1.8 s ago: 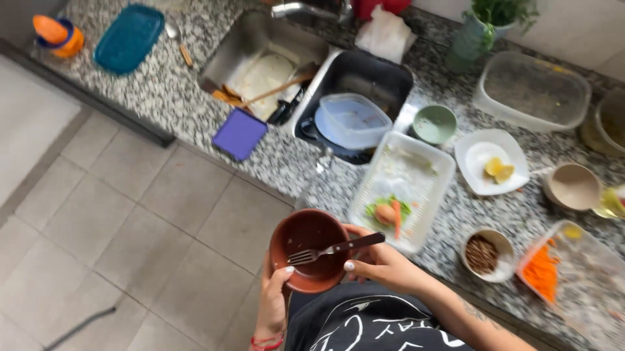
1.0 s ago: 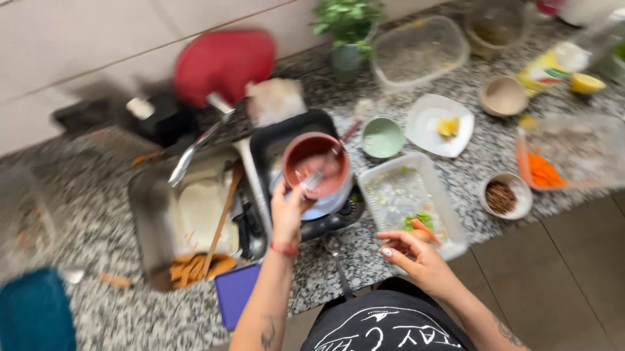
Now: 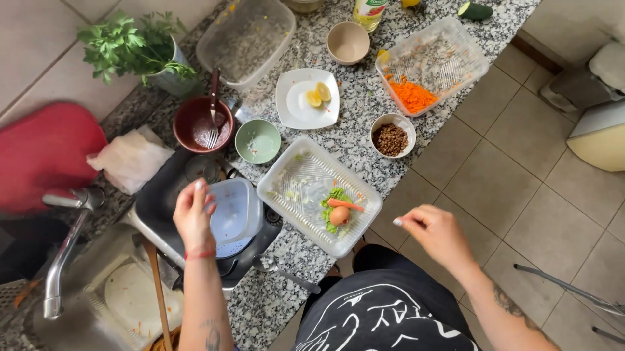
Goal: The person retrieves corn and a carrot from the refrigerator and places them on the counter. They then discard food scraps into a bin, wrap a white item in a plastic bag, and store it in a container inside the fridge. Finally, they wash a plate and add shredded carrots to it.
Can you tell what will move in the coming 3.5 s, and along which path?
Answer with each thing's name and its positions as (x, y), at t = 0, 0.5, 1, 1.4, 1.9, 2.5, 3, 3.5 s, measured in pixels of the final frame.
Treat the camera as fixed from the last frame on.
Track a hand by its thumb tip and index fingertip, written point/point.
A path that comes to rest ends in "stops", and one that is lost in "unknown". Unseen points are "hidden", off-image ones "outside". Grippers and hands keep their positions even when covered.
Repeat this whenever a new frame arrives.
small white bowl of lentils: (393, 137) (393, 137) (393, 137) (393, 137) (393, 137) (403, 134) (419, 108) (424, 102)
clear tray with shredded carrot: (432, 66) (432, 66) (432, 66) (432, 66) (432, 66) (428, 72) (455, 56) (454, 62)
left hand: (199, 183)/(200, 182) (241, 295)/(258, 292) (375, 231)/(389, 229) (402, 208)/(414, 209) (422, 184)/(433, 187) (411, 144)/(383, 147) (417, 122)/(397, 120) (414, 186)/(430, 205)
right hand: (401, 218)/(400, 220) (398, 139)/(394, 132) (414, 132)/(409, 132) (563, 121)/(569, 102) outside (490, 66)/(479, 61) (489, 94)/(484, 91) (488, 154)/(476, 151)

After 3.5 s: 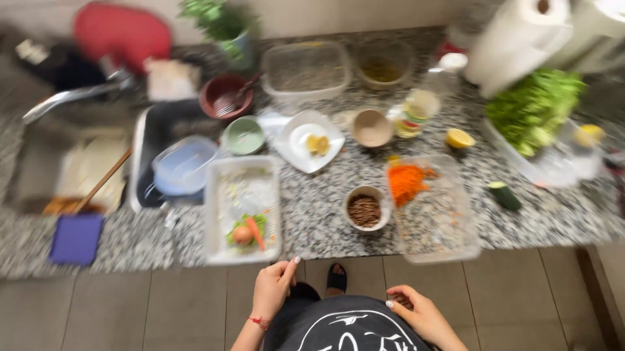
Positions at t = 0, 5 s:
white plastic bag with food: (173, 80) (99, 211)
left hand: (296, 259)/(291, 285) (45, 320)/(57, 310)
right hand: (389, 302)/(386, 293) (75, 203)/(114, 201)

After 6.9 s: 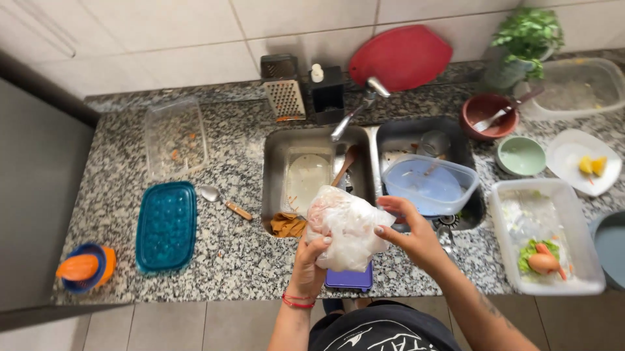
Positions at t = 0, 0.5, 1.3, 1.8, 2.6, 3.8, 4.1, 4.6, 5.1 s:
white plastic bag with food: (347, 228) (359, 236) (270, 281) (279, 287) (284, 276) (291, 265) (323, 254) (329, 241) (327, 233)
left hand: (330, 239)/(330, 208) (336, 268)/(330, 237) (272, 321)/(270, 315) (265, 329)/(260, 327) (260, 282)/(257, 283) (260, 252)/(255, 237) (304, 258)/(307, 244) (321, 243)/(327, 225) (323, 239)/(317, 220)
right hand: (377, 228)/(379, 203) (367, 237)/(364, 218) (276, 307)/(275, 283) (312, 293)/(306, 289) (295, 262)/(298, 253) (285, 264)/(283, 242) (328, 248)/(331, 236) (388, 253)/(386, 233) (472, 283)/(465, 257)

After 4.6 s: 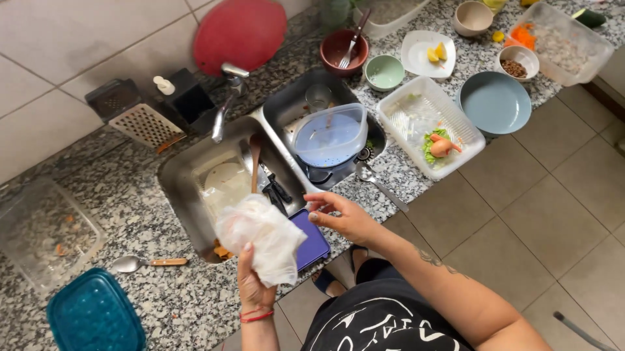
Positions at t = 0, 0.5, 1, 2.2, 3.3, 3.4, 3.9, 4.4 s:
white plastic bag with food: (260, 237) (250, 237) (239, 260) (213, 214) (214, 220) (214, 220) (217, 219) (220, 216)
left hand: (250, 245)/(252, 224) (249, 239)/(240, 225) (233, 258)/(231, 249) (205, 216)/(205, 201) (204, 224)/(206, 208) (204, 224)/(207, 207) (208, 222)/(211, 206) (211, 220)/(210, 204)
right hand: (310, 216)/(305, 200) (398, 197)/(383, 180) (392, 179)/(379, 168) (362, 247)/(361, 225) stops

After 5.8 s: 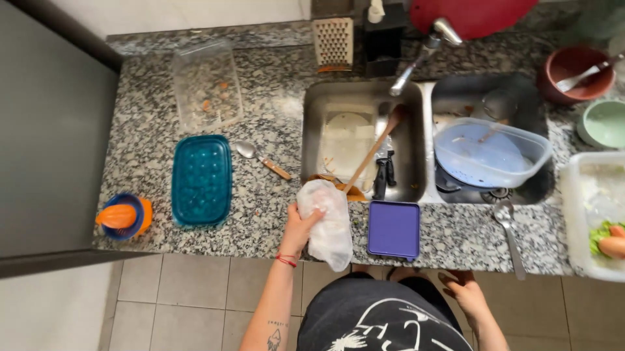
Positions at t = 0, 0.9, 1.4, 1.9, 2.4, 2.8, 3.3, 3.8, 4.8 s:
white plastic bag with food: (326, 222) (318, 211) stops
white cabinet door: hidden (530, 319) outside (601, 325) (552, 301) (516, 279) stops
white cabinet door: hidden (344, 337) (326, 215) stops
translucent rectangular container: hidden hidden hidden (458, 213) (458, 213) (458, 213) (459, 234) (460, 258) (469, 264)
round clear plastic container: hidden hidden hidden hidden hidden hidden (461, 225) (460, 248) hidden
left hand: (321, 210)/(305, 203) (426, 335)/(419, 314) outside (447, 250)/(446, 242) (448, 221)/(447, 220) (444, 237)/(447, 239) (417, 229)/(430, 225) (436, 240)/(441, 230) (474, 222)/(466, 207)
right hand: (441, 276)/(447, 268) outside outside outside (551, 304)/(560, 302) (467, 235)/(471, 239) (468, 250)/(476, 245) (472, 274)/(479, 268) (478, 282)/(483, 276)

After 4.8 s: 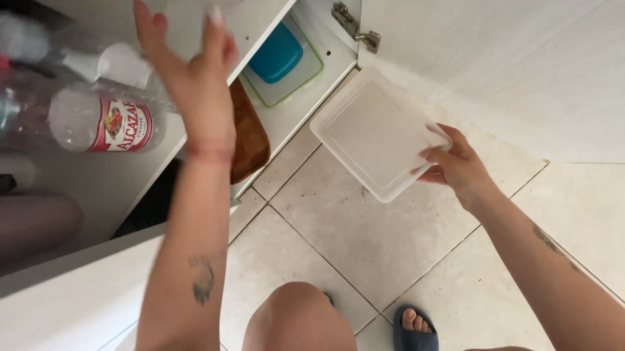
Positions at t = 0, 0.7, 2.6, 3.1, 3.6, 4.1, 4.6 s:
brown wooden tray: (247, 135) (237, 119) hidden hidden hidden hidden hidden
left hand: (214, 27)/(153, 8) (235, 163)/(235, 158) unknown

